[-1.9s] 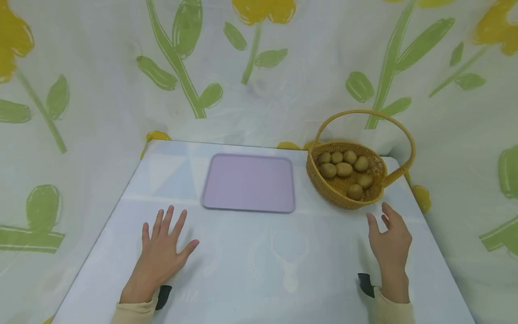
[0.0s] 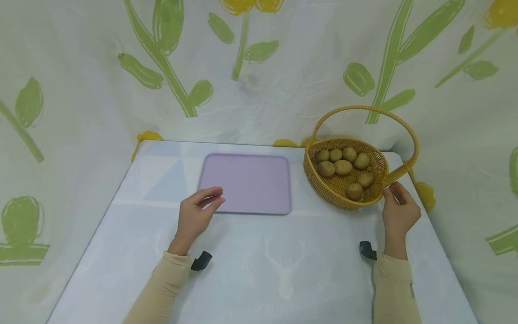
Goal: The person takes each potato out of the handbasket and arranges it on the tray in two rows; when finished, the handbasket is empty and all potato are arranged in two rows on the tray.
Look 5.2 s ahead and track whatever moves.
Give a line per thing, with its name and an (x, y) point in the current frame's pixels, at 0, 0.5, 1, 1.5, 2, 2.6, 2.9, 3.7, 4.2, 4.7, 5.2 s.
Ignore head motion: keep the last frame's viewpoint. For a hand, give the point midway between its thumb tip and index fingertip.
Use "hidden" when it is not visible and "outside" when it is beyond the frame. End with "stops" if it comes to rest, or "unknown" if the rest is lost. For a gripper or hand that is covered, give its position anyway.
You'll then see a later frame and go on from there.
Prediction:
left hand: (221, 196) (259, 180) (282, 169) (302, 162) (323, 159) (329, 158) (334, 157) (355, 150) (363, 148) stops

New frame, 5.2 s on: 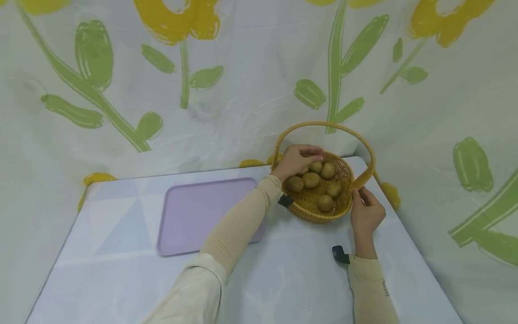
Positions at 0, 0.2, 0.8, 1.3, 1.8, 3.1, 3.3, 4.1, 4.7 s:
left hand: (323, 155) (322, 154) (320, 146) (320, 161) (314, 173) (303, 186) stops

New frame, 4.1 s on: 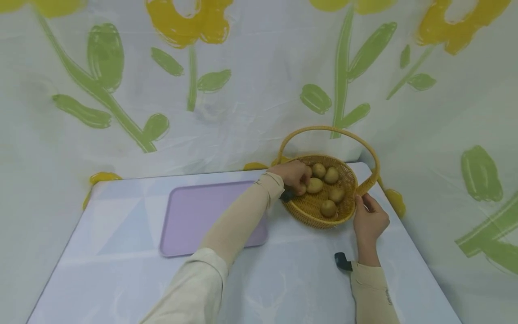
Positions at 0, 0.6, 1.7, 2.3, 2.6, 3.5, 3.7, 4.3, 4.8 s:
small round potato: (299, 189) (299, 189) (306, 186) (317, 182) (309, 180) (224, 179) (206, 184) (174, 190) (172, 192)
left hand: (304, 190) (304, 190) (311, 187) (320, 183) (312, 180) (227, 180) (208, 184) (173, 188) (170, 190)

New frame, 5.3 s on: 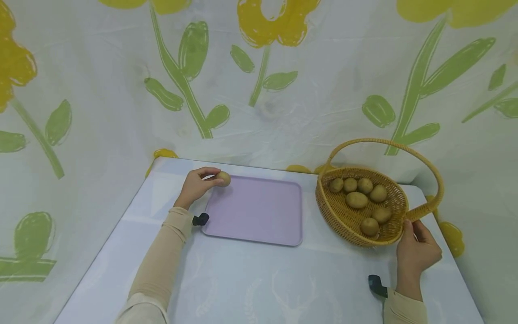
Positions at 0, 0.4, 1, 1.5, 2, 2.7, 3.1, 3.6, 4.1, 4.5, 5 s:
left hand: (220, 177) (222, 177) (223, 179) (223, 179) (222, 177) (220, 178) (219, 178) (218, 175) (223, 161) (235, 151) (253, 144)

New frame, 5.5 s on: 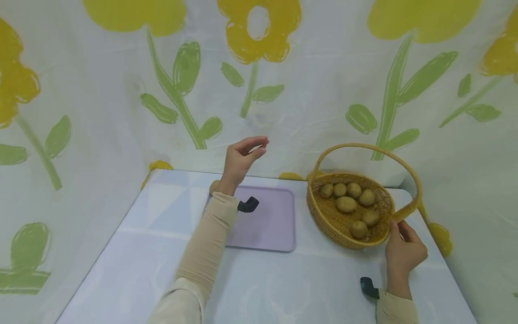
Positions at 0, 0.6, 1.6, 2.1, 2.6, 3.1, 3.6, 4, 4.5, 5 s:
left hand: (264, 145) (292, 145) (323, 151) (334, 159) (348, 169) (353, 166) (359, 167) (362, 175) (363, 182) (361, 188)

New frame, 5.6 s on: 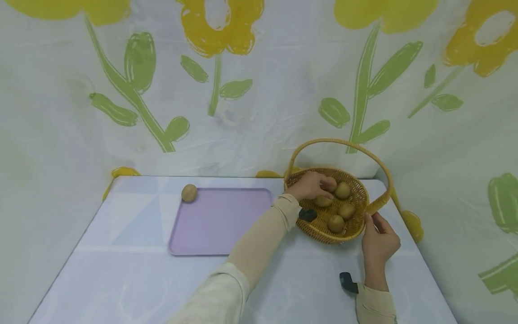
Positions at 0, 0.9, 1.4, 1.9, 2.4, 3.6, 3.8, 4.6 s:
oval potato: (323, 200) (322, 199) (323, 201) (325, 201) (329, 197) (324, 187) (318, 185) (281, 178)
left hand: (334, 193) (329, 199) (328, 203) (329, 201) (334, 197) (327, 184) (322, 184) (284, 177)

